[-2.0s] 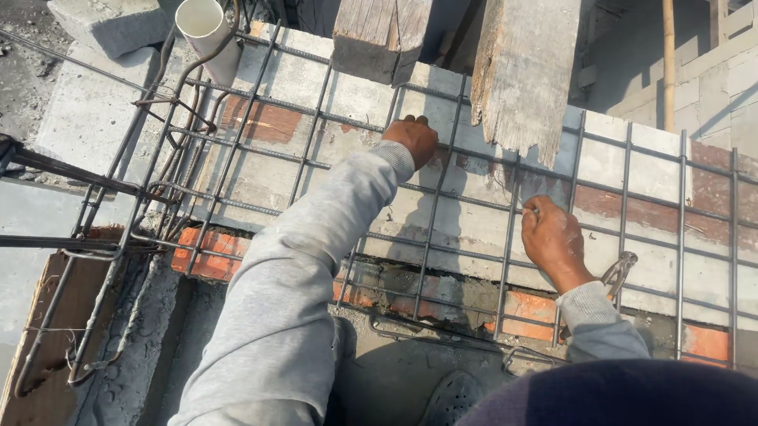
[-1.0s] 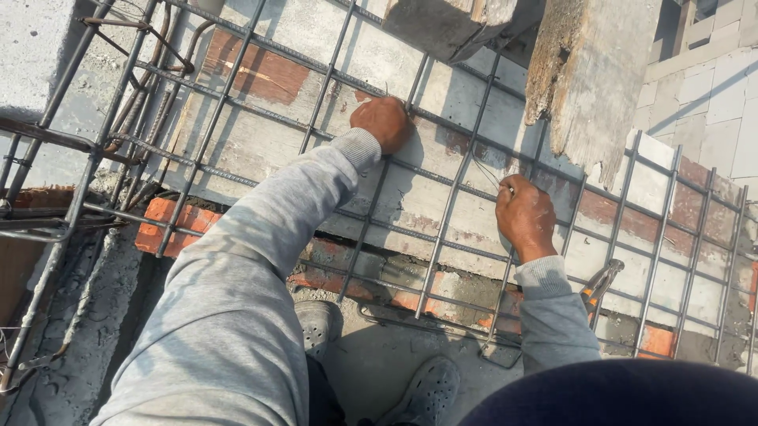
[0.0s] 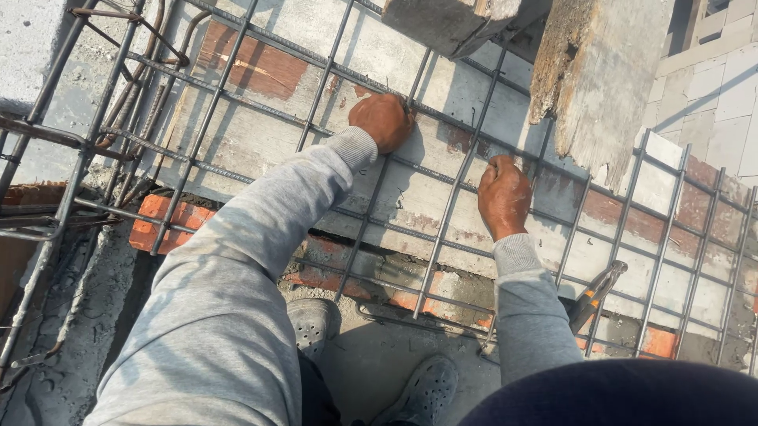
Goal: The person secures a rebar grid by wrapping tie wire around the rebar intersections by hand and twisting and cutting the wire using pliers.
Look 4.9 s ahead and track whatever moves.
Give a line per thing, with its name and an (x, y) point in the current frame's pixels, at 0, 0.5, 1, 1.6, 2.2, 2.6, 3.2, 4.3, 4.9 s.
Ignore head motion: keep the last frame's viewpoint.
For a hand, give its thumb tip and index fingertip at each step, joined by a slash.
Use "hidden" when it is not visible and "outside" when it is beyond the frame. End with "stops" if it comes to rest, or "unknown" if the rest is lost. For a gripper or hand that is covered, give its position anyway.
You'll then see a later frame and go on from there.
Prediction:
pliers with black and orange handles: (595, 295) (595, 295) (595, 295) (595, 295) (595, 295) (599, 307) (684, 351) (519, 179) (527, 179)
thin tie wire: (486, 159) (483, 157) (488, 144) (476, 114) (492, 170) (520, 208) (544, 242) (478, 172) (475, 169)
left hand: (408, 114)/(395, 122) (463, 124)/(460, 107) (465, 125)/(484, 122) (468, 123)/(475, 82) (463, 119)/(473, 118) (473, 131)/(481, 127) (506, 180)/(489, 187) (485, 170)/(494, 168) (473, 168)/(495, 166)
right hand: (492, 167)/(492, 163) (486, 168)/(486, 165) (491, 149)/(494, 157) (481, 112)/(489, 106) (522, 180)/(508, 189) (577, 324)/(591, 341) (667, 353)/(656, 358) (535, 213)/(548, 196) (545, 216)/(560, 207)

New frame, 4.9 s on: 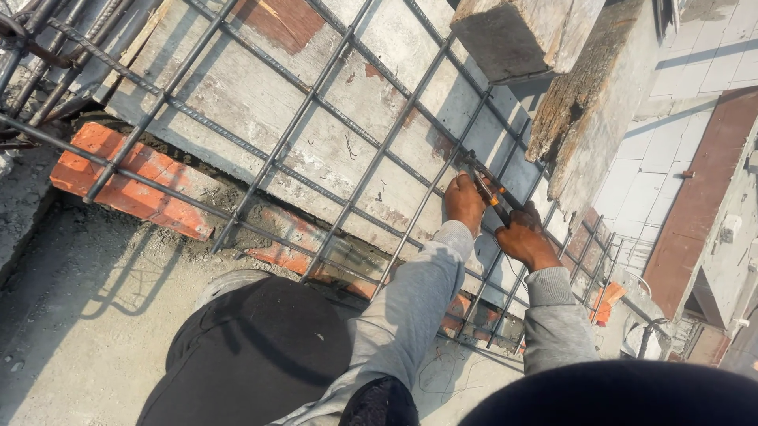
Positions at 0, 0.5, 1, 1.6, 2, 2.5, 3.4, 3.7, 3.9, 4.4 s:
pliers with black and orange handles: (494, 193) (496, 190) (502, 193) (509, 189) (502, 192) (516, 190) (516, 188) (512, 174) (515, 175) (518, 170)
left hand: (462, 172)/(479, 176) (468, 174)/(485, 180) (493, 164)/(502, 169) (505, 162)/(514, 165) (504, 174)/(505, 178) (510, 163)/(519, 165) (510, 157)/(520, 169) (506, 152)/(509, 162) (509, 157)/(516, 160) (515, 151)/(519, 160)
right hand: (504, 230)/(512, 224) (506, 221)/(521, 212) (497, 228)/(515, 211) (524, 225)/(529, 223) (496, 243)/(533, 204) (540, 209)/(533, 222) (535, 221)/(536, 230) (529, 223)/(552, 208) (532, 213)/(555, 198) (532, 223)/(558, 201)

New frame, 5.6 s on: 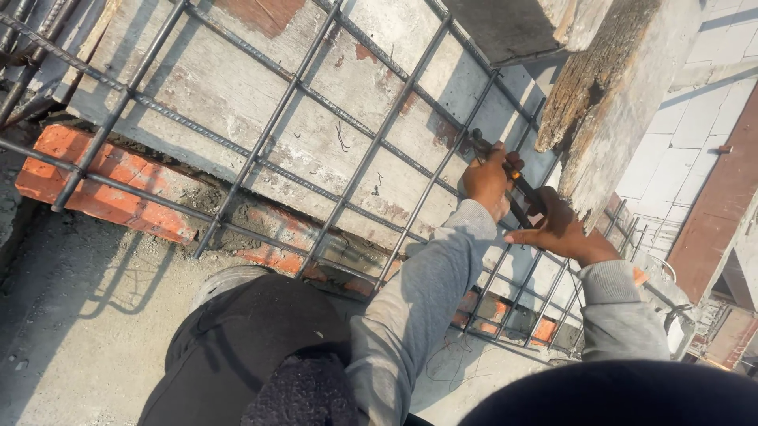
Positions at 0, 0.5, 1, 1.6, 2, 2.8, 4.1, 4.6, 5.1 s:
pliers with black and orange handles: (509, 178) (517, 214) (527, 253) (566, 280) (524, 277) (515, 269) stops
thin tie wire: hidden hidden hidden (516, 246) (530, 245) (520, 226) (419, 139) (409, 110) (402, 98)
left hand: (503, 146)/(506, 151) (505, 173)/(514, 176) (540, 221)/(543, 225) (512, 264)/(506, 254) (528, 254)/(522, 245) (497, 177)/(475, 180) (309, 237)/(292, 236) (311, 245)/(285, 241) (307, 241)/(284, 232)
right hand: (514, 224)/(529, 209) (521, 259)/(496, 257) (534, 270)/(532, 271) (566, 279)/(574, 287) (518, 282)/(533, 290) (530, 260)/(522, 256) (419, 168)/(412, 166) (408, 122)/(400, 121) (398, 114)/(393, 115)

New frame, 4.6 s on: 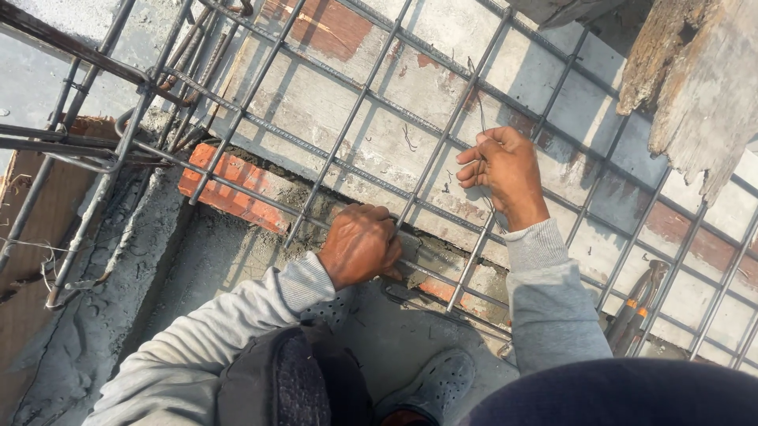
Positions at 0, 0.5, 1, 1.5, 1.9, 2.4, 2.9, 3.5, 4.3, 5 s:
pliers with black and orange handles: (637, 308) (637, 308) (637, 308) (637, 308) (637, 308) (637, 308) (637, 308) (639, 317) (678, 315) (544, 123)
thin tie wire: (483, 128) (478, 119) (476, 114) (485, 101) (473, 65) (488, 64) (491, 140) (504, 150) (496, 148) (497, 142)
left hand: (399, 246)/(379, 243) (396, 243)/(378, 236) (462, 53)/(454, 53) (471, 73)/(470, 70) (464, 77)/(471, 13) (476, 74)/(472, 60) (471, 89)/(470, 84) (479, 91)/(479, 79) (472, 105)/(465, 80) (471, 107)/(462, 86)
right hand: (482, 137)/(476, 138) (474, 133)/(470, 135) (478, 139)/(472, 122) (492, 94)/(481, 99) (474, 54)/(471, 51) (497, 62)/(504, 69) (508, 157)/(496, 164) (620, 324)/(651, 346) (647, 334)/(654, 342) (539, 164)/(553, 153)

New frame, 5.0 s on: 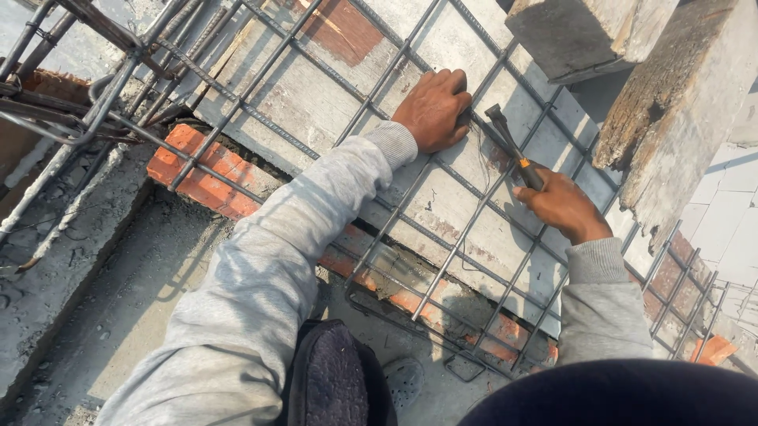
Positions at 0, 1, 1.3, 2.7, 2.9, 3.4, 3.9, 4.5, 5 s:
pliers with black and orange handles: (516, 154) (514, 150) (498, 167) (503, 163) (497, 164) (505, 161) (510, 159) (502, 161) (507, 153)
thin tie wire: (483, 166) (478, 179) (485, 211) (534, 262) (522, 266) hidden hidden hidden hidden
left hand: (465, 129)/(459, 108) (478, 131)/(489, 111) (512, 173)/(528, 148) (534, 196)/(541, 179) (524, 203)/(526, 192) (537, 184)/(539, 172) (522, 187)/(546, 172) (538, 186)/(538, 175) (554, 188)/(573, 159)
right hand: (517, 192)/(525, 182) (524, 187)/(550, 171) (499, 206)/(520, 204) (515, 211)/(513, 215) (494, 232)/(521, 218) (530, 205)/(516, 218) (524, 217)/(566, 184) (511, 213)/(527, 209) (535, 208)/(560, 213)

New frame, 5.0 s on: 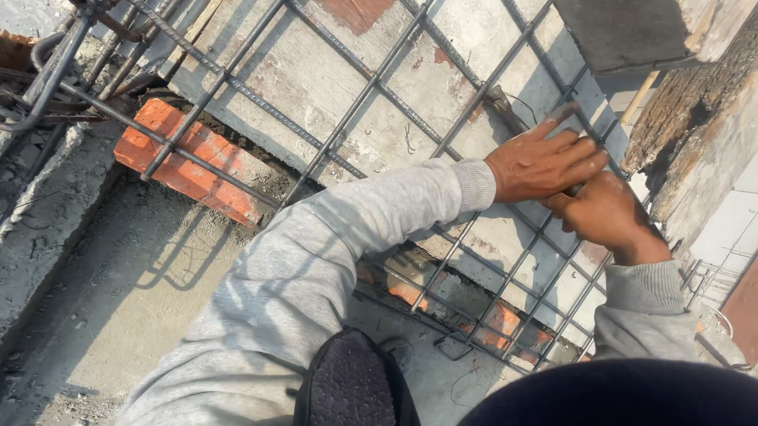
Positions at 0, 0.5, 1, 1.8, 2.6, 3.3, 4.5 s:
pliers with black and orange handles: (535, 148) (535, 136) (539, 127) (539, 118) hidden hidden (480, 292)
thin tie wire: hidden hidden hidden (704, 169) hidden hidden (492, 259)
left hand: (571, 182)/(597, 153) (559, 159)/(580, 131) (577, 133)/(586, 93) (569, 131)/(583, 80) (552, 169)/(553, 154) (542, 170)/(556, 156) (500, 245)/(500, 252)
right hand: (544, 199)/(569, 205) (582, 174)/(608, 140) (576, 152)/(610, 152) (601, 114)/(621, 85) (573, 160)/(587, 133) (548, 184)/(588, 149) (488, 316)/(458, 280)

